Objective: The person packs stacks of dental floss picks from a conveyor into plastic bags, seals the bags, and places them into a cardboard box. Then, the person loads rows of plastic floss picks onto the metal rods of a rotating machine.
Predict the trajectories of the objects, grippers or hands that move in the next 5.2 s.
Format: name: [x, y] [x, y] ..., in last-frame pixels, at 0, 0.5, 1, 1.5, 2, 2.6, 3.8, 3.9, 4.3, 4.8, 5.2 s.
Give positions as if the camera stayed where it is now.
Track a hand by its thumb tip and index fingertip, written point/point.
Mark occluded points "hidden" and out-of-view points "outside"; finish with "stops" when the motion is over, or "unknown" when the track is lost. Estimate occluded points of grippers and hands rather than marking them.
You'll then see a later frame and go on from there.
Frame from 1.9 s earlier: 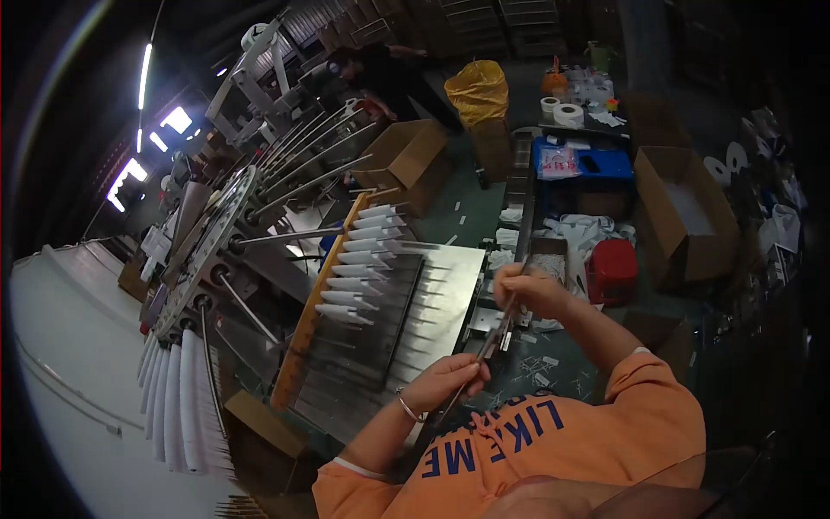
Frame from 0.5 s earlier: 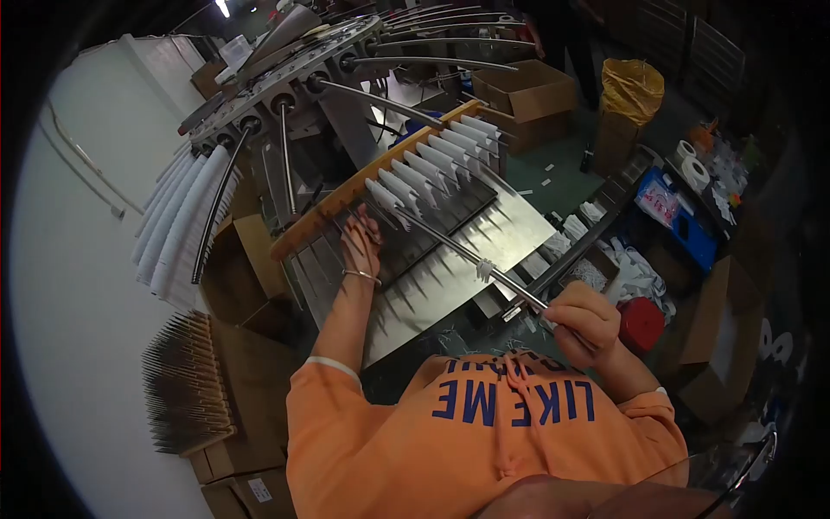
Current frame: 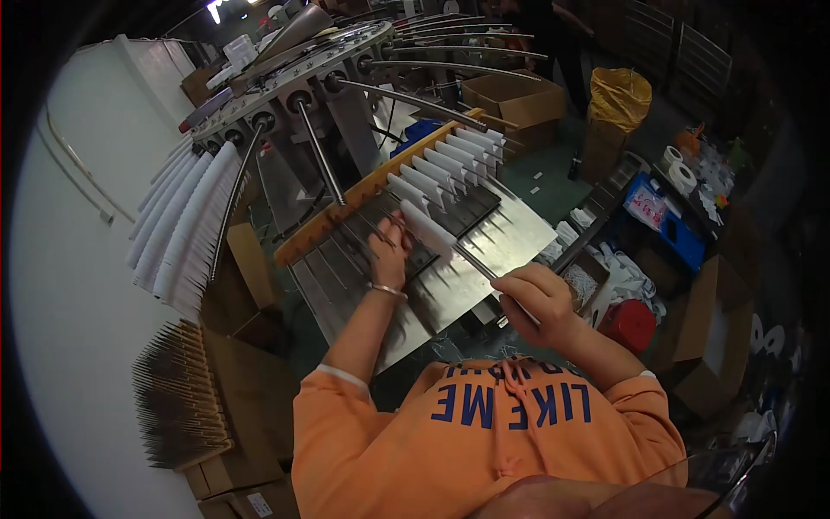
metal transfer rod: [469, 259] [482, 248] [518, 243] [554, 247] [613, 257] [642, 192] [651, 252] [638, 255] [563, 329] [512, 396] [401, 429]
row of white wrapped floss picks: [427, 228] [469, 240] [507, 242] [542, 259] [583, 272] [614, 190] [622, 265] [608, 268] [543, 329] [509, 385] [422, 427]
left hand: [390, 221]/[399, 218] [384, 193]/[392, 184] [429, 226]/[415, 187] [470, 244]/[470, 196] [533, 280]/[529, 297] [640, 277]/[642, 271] [575, 224]/[584, 211] [564, 232]/[574, 216] [459, 293]/[474, 275] [399, 343]/[412, 329] [321, 343]/[327, 330]
right hand: [505, 300]/[499, 286] [525, 285]/[521, 275] [591, 285]/[573, 282] [629, 290]/[626, 284] [665, 229]/[659, 226] [656, 275]/[656, 269] [700, 276]/[699, 269] [695, 277]/[693, 269] [652, 343]/[651, 335] [631, 428]/[625, 419] [516, 518]/[507, 509]

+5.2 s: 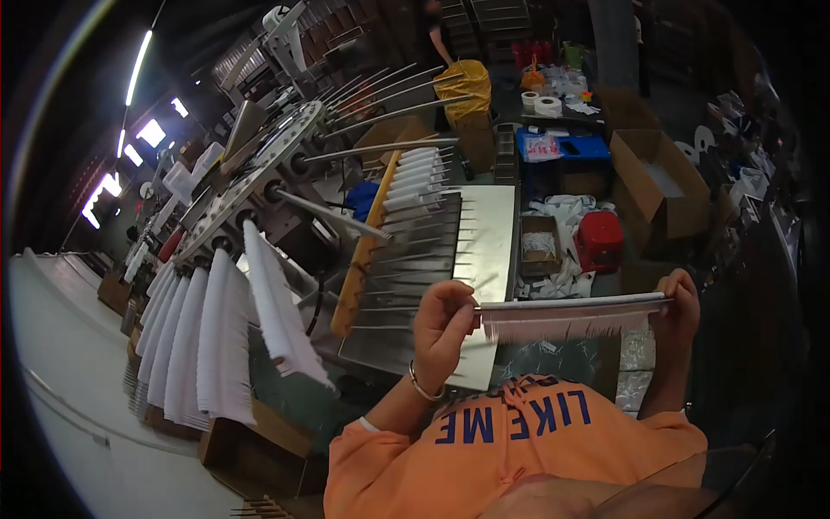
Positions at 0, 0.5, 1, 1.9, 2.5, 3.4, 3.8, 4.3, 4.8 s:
metal transfer rod: [571, 306] [548, 342] [351, 236] [336, 231] [420, 249] [558, 225] [498, 171] [499, 167] [504, 164]
row of white wrapped floss picks: [571, 319] [545, 341] [361, 238] [335, 225] [339, 235] stops
row of white wrapped floss picks: hidden hidden hidden hidden hidden hidden [402, 212] [402, 212] [509, 195]
left hand: [462, 308]/[462, 288] [382, 269]/[380, 228] [375, 349]/[374, 331] [350, 378]/[349, 376] [380, 394]/[382, 395] [544, 239]/[531, 208] [516, 179]/[504, 172] [385, 229]/[385, 227] [392, 218]/[393, 213]
right hand: [677, 287]/[667, 293] [701, 432]/[683, 415] [470, 270]/[458, 252] [472, 239]/[444, 274] [631, 313]/[563, 320] [585, 211]/[572, 195] [555, 214]/[548, 200] [546, 170]/[536, 163] [557, 162]/[550, 160]

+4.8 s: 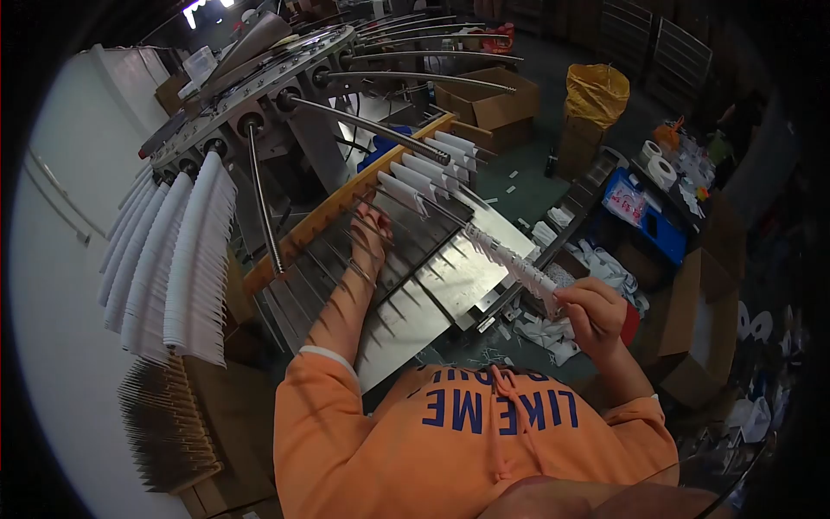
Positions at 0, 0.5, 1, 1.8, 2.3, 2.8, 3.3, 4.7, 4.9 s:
metal transfer rod: [499, 252] [514, 236] [507, 224] [617, 324] [585, 316] [470, 469] [477, 503] [242, 215] [251, 228]
row of white wrapped floss picks: [512, 263] [512, 246] [497, 228] [567, 306] [578, 267] [483, 425] [491, 473] [284, 203] [284, 200]
left hand: [371, 204]/[379, 198] [424, 225]/[409, 199] [431, 225]/[422, 180] [513, 348]/[506, 358] [530, 398]/[542, 400] [427, 336]/[445, 333] [390, 389]/[399, 387] [265, 389]/[261, 398] [272, 398]/[267, 402]
right hand: [565, 304]/[559, 294] [600, 288]/[576, 285] [576, 267]/[570, 265] [689, 283]/[685, 276] [522, 426]/[531, 416] outside outside [313, 352]/[313, 332] [336, 371]/[327, 348]

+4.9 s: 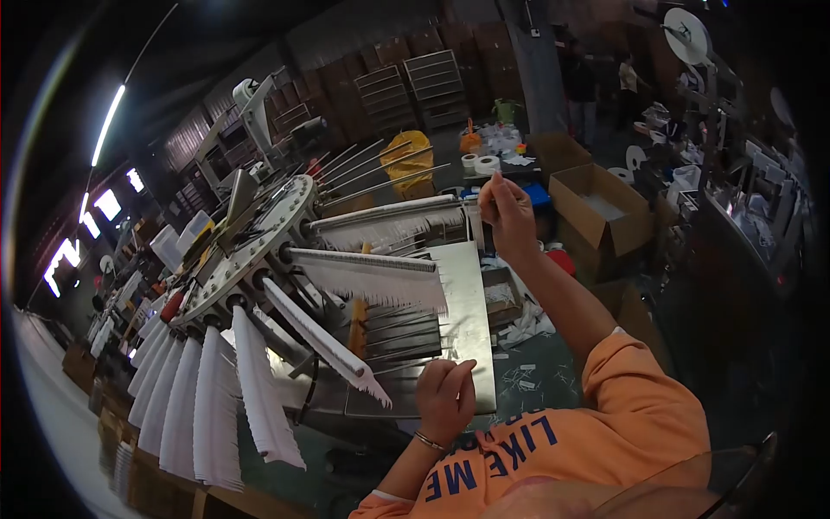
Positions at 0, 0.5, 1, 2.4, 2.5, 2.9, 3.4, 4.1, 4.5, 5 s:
metal transfer rod: [409, 210] [485, 205] [589, 305] [458, 206] [454, 207] [470, 200] [468, 200] [490, 198] [526, 209] [543, 193]
row of white wrapped floss picks: hidden hidden hidden [377, 267] [377, 267] [467, 238] [463, 236] [468, 246] [499, 249] [506, 207]
left hand: [463, 377]/[468, 367] [484, 366]/[491, 356] [553, 329]/[560, 291] [361, 282]/[362, 279] [368, 275]/[369, 271] [379, 264]/[377, 258] [413, 253]/[398, 248] [451, 227]/[441, 201] [501, 234]/[500, 231] [549, 239]/[555, 239]
right hand: [496, 177]/[482, 209] [578, 181]/[554, 204] [627, 272]/[607, 295] [488, 208]/[479, 201] [483, 210]/[474, 203] [506, 196]/[498, 191] [505, 197]/[498, 192] [521, 187]/[518, 186] [540, 173]/[536, 172] [557, 253]/[557, 250]

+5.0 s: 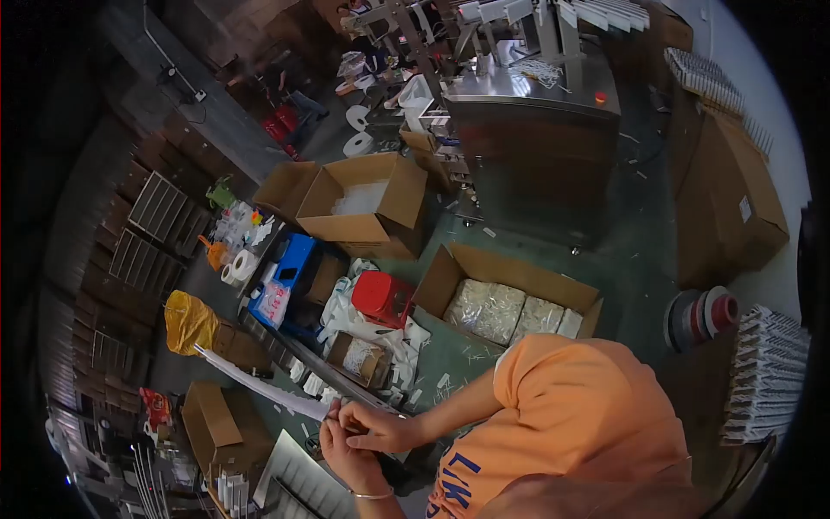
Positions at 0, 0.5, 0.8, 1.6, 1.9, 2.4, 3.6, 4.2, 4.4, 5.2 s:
metal transfer rod: [266, 385] [352, 411] [368, 395] [294, 431] [204, 458] outside outside [271, 449] [251, 462] [214, 461]
row of white wrapped floss picks: [263, 385] [348, 410] [376, 403] [317, 419] [231, 439] outside outside stops
left hand: [324, 422]/[330, 407] [299, 482]/[292, 474] [300, 451]/[304, 443] [267, 496]/[259, 492] outside outside outside [302, 484]/[274, 472] [249, 465]/[237, 459] outside/[239, 516]
right hand: [346, 444]/[344, 432] [414, 364]/[406, 363] [412, 340]/[403, 339] [320, 325]/[321, 345] [242, 339]/[235, 361] [175, 509]/[178, 513] [176, 442]/[197, 465] [257, 406]/[261, 423] [290, 440]/[269, 443] [232, 432]/[222, 435]

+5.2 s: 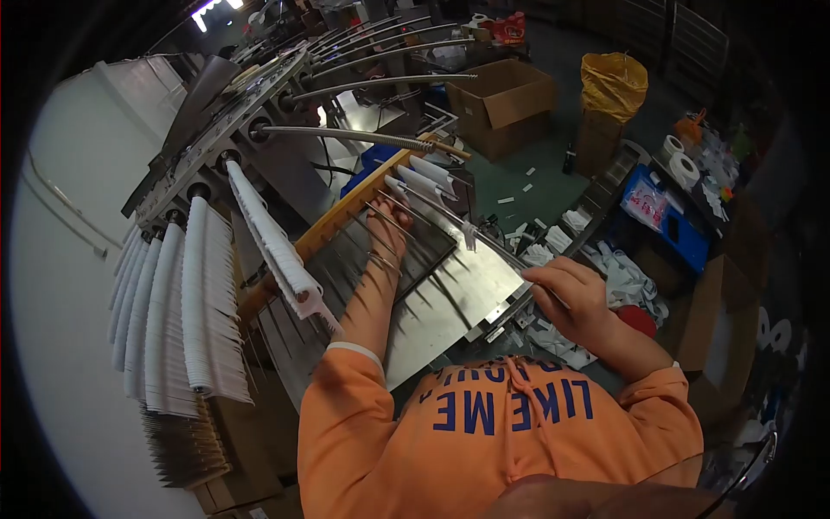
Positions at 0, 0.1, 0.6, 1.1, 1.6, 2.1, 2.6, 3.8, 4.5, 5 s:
metal transfer rod: [480, 236] [486, 240] [518, 251] [519, 233] [525, 206] [594, 251] [609, 266] [594, 443] [609, 327] [473, 162]
row of white wrapped floss picks: [399, 192] [399, 192] [493, 246] [486, 236] [465, 212] [542, 270] [555, 232] [566, 368] [580, 272] [467, 148]
left hand: [385, 200]/[389, 193] [384, 198]/[390, 191] [430, 231]/[439, 220] [434, 215]/[442, 203] [417, 177]/[425, 170] [494, 219]/[494, 236] [556, 285]/[554, 306] [538, 350]/[548, 344] [462, 249]/[470, 223] [405, 257]/[395, 220]
right hand: [533, 291]/[529, 274] [534, 288]/[532, 275] [568, 298]/[566, 288] [559, 277]/[557, 267] [566, 251]/[559, 242] [658, 257]/[654, 251] [716, 264]/[715, 260] [634, 502]/[639, 497] [700, 384]/[687, 373] [648, 213]/[625, 192]

